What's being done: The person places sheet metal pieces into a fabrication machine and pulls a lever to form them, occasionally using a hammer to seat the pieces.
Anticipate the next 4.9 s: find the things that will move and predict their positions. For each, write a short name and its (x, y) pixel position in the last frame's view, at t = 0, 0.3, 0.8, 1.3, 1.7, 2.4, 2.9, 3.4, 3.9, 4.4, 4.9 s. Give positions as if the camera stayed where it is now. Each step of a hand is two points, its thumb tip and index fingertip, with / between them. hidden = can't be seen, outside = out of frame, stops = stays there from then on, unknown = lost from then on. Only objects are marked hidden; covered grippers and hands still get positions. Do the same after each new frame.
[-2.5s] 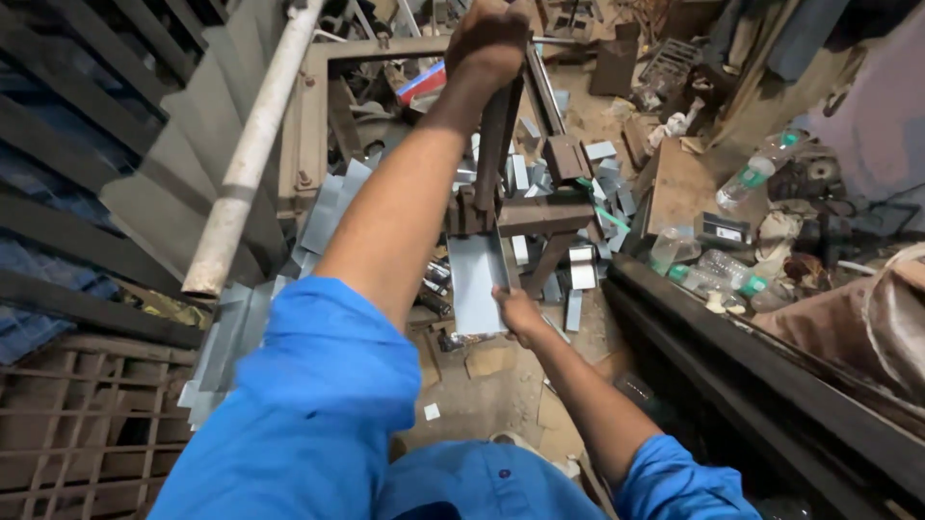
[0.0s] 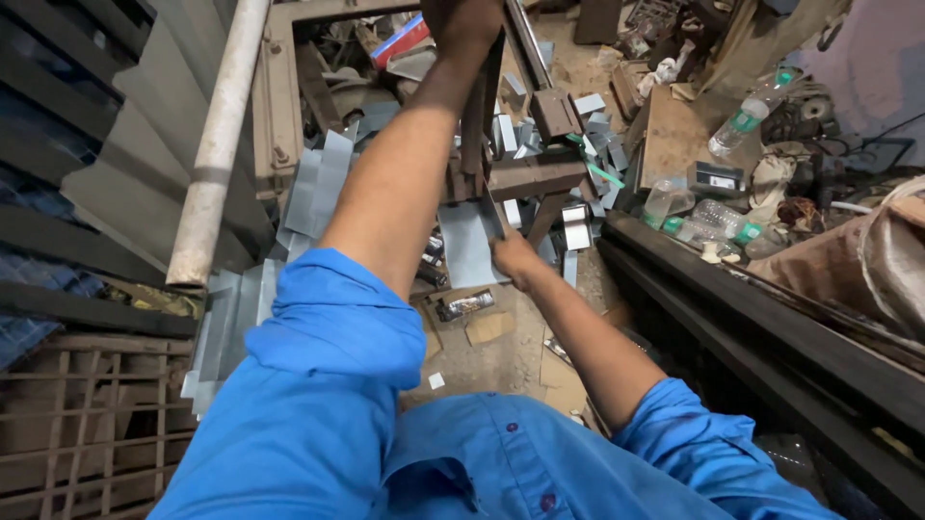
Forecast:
folded sheet metal box: (471, 243) (469, 260) (472, 237) (476, 237) (473, 238) (477, 243) (466, 224) (468, 243) (465, 236) (465, 248) (470, 244)
rusty pipe lever of the press: hidden (473, 113) (472, 97) (477, 88) (476, 81) (477, 83) (460, 75) (466, 75) (461, 79) (465, 89) (466, 90)
right hand: (490, 243)/(486, 230) (487, 252)/(492, 242) (490, 238)/(486, 229) (492, 237)/(494, 217) (492, 231)/(496, 212) (490, 233)/(488, 219) (483, 232)/(480, 236) (482, 243)/(479, 248) (477, 241)/(478, 255) (482, 255)/(484, 261) (484, 252)/(480, 262)

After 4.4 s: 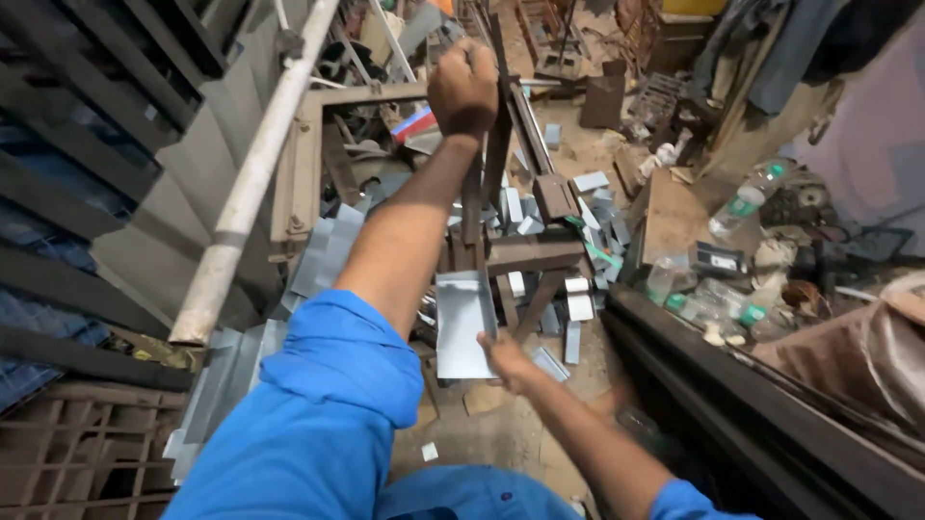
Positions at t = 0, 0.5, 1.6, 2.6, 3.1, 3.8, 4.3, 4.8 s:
folded sheet metal box: (465, 325) (471, 324) (475, 364) (538, 387) (460, 451) (446, 369) (461, 350) (465, 336)
rusty pipe lever of the press: (471, 181) (472, 181) (479, 187) (490, 326) (485, 319) (469, 219) (454, 146) (452, 135)
left hand: (475, 44)/(481, 51) (477, 51)/(483, 61) (493, 76)/(497, 93) (457, 426)/(453, 386) (431, 433)/(434, 406) (428, 369)/(417, 370) (446, 348)/(438, 350) (449, 335)/(446, 334)
right hand: (482, 332)/(484, 338) (483, 331)/(479, 341) (484, 384)/(484, 393) (552, 414)/(559, 388) (495, 415)/(489, 389) (461, 203)/(472, 160) (442, 116)/(449, 40) (440, 110)/(446, 24)

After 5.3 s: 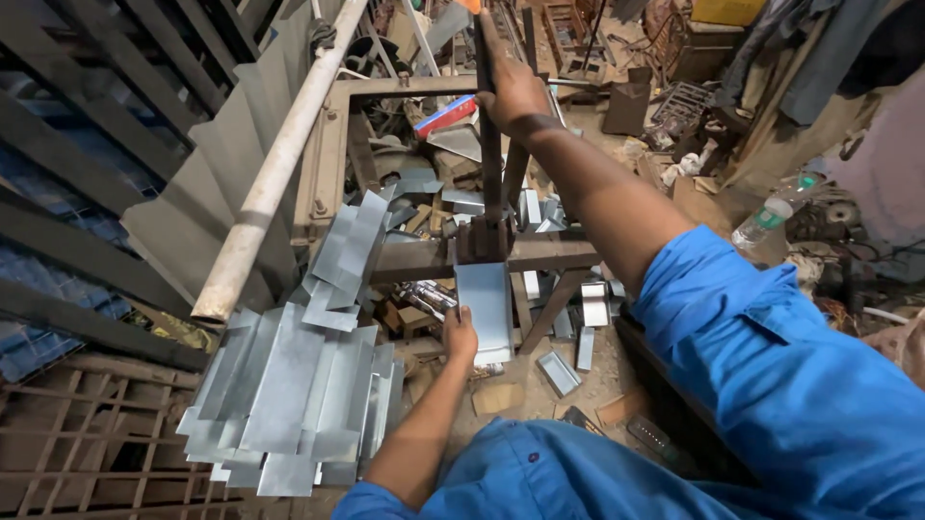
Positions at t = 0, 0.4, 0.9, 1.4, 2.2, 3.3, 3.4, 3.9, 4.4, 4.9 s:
folded sheet metal box: (484, 311) (485, 308) (489, 306) (487, 306) (493, 341) (493, 341) (493, 341) (482, 324) stops
rusty pipe lever of the press: (488, 123) (491, 127) (494, 126) (496, 131) (502, 155) (508, 237) (515, 263) (503, 269) (500, 259) (504, 246)
left hand: (465, 307)/(464, 309) (466, 304)/(464, 299) (470, 302)/(469, 294) (468, 300)/(464, 291) (447, 275)/(419, 259) (561, 217)/(556, 208) (565, 263)/(566, 247) (456, 286)/(441, 298) (459, 286)/(455, 303) (459, 288)/(455, 304)
right hand: (480, 100)/(491, 10) (484, 99)/(495, 15) (483, 103)/(499, 13) (488, 113)/(510, 26) (501, 44)/(492, 56) (527, 190)/(517, 177) (514, 217)/(505, 206) (509, 231)/(499, 245) (509, 223)/(499, 242) (524, 194)/(512, 215)

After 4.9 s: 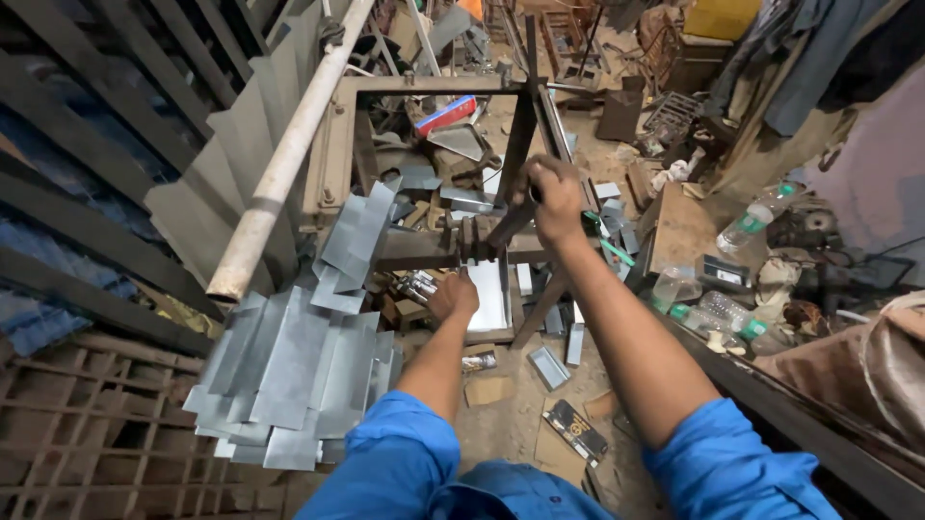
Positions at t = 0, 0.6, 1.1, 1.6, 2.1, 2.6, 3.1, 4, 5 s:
folded sheet metal box: (487, 295) (487, 297) (497, 309) (497, 309) (497, 309) (492, 290) (484, 287) (490, 294) (452, 326)
rusty pipe lever of the press: (515, 218) (510, 232) (522, 239) (526, 254) (518, 257) (513, 236) (512, 225) (517, 246) (508, 252)
left hand: (465, 268)/(461, 285) (464, 265)/(462, 283) (466, 249)/(460, 268) (552, 225)/(557, 228) (464, 226)/(482, 220) (465, 267)/(463, 274) (461, 248)/(457, 270) (466, 259)/(461, 279) (455, 241)/(460, 248)
right hand: (535, 168)/(523, 187) (530, 181)/(521, 204) (540, 207)/(530, 223) (530, 252)/(525, 248) (538, 250)/(514, 264) (512, 218)/(523, 243) (513, 192)/(523, 219) (517, 235)/(534, 260) (517, 235)/(527, 257)

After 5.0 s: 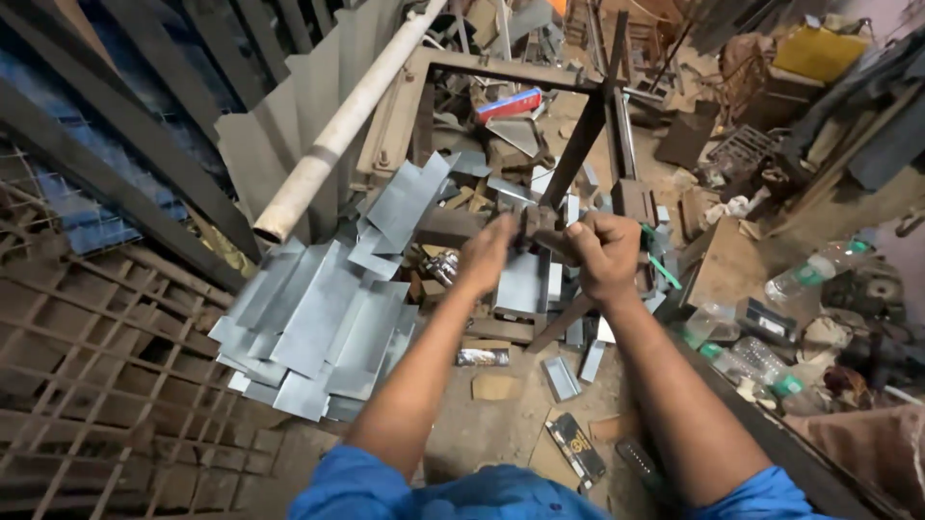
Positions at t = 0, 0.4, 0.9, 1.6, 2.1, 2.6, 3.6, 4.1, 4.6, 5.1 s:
folded sheet metal box: (522, 283) (522, 283) (522, 283) (522, 283) (538, 286) (545, 288) (536, 281) (536, 278) (537, 278) (547, 270)
rusty pipe lever of the press: (564, 243) (559, 230) (567, 272) (580, 222) (578, 262) (592, 230) (591, 172) (587, 164) (585, 149) (593, 135)
left hand: (506, 222)/(508, 232) (600, 187)/(606, 202) (586, 246)/(598, 243) (600, 177)/(610, 183) (588, 249)/(607, 241) (659, 210)/(631, 225) (668, 69)/(645, 95) (658, 47)/(632, 52) (657, 28)/(635, 54) (661, 9)/(641, 32)
right hand: (578, 227)/(581, 252) (594, 199)/(588, 210) (586, 254)/(569, 260) (598, 196)/(593, 200) (578, 258)/(571, 259) (509, 346)/(517, 304) (525, 310)/(516, 298) stops

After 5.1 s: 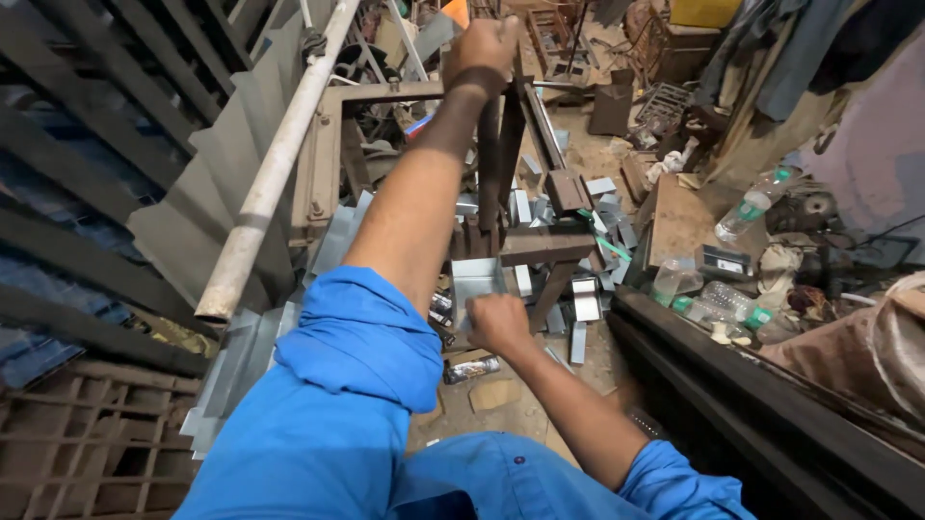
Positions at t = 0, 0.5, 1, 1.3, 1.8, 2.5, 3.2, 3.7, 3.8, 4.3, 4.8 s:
folded sheet metal box: (478, 290) (472, 340) (575, 320) (584, 314) (596, 309) (539, 317) (532, 261) (528, 271) (528, 271) (571, 256) (542, 285)
rusty pipe lever of the press: (488, 149) (483, 152) (497, 231) (499, 274) (496, 287) (498, 308) stops
left hand: (517, 19)/(508, 42) (510, 19)/(501, 56) (546, 188)/(527, 211) (547, 280)/(532, 292) (543, 328)/(531, 336) (535, 343)/(539, 301) (555, 264)/(499, 227) (543, 266)/(496, 249) (543, 267)/(491, 250) (547, 264)/(522, 236) (544, 284)/(544, 270)
right hand: (476, 329)/(475, 315) (482, 372)/(487, 346) (547, 394)/(543, 381) (553, 389)/(546, 378) (566, 388)/(560, 379) (563, 406)/(563, 398) (539, 384)/(571, 327) (536, 367)/(579, 310) (531, 357)/(575, 300) (605, 309)/(590, 281) (566, 307)/(549, 311)

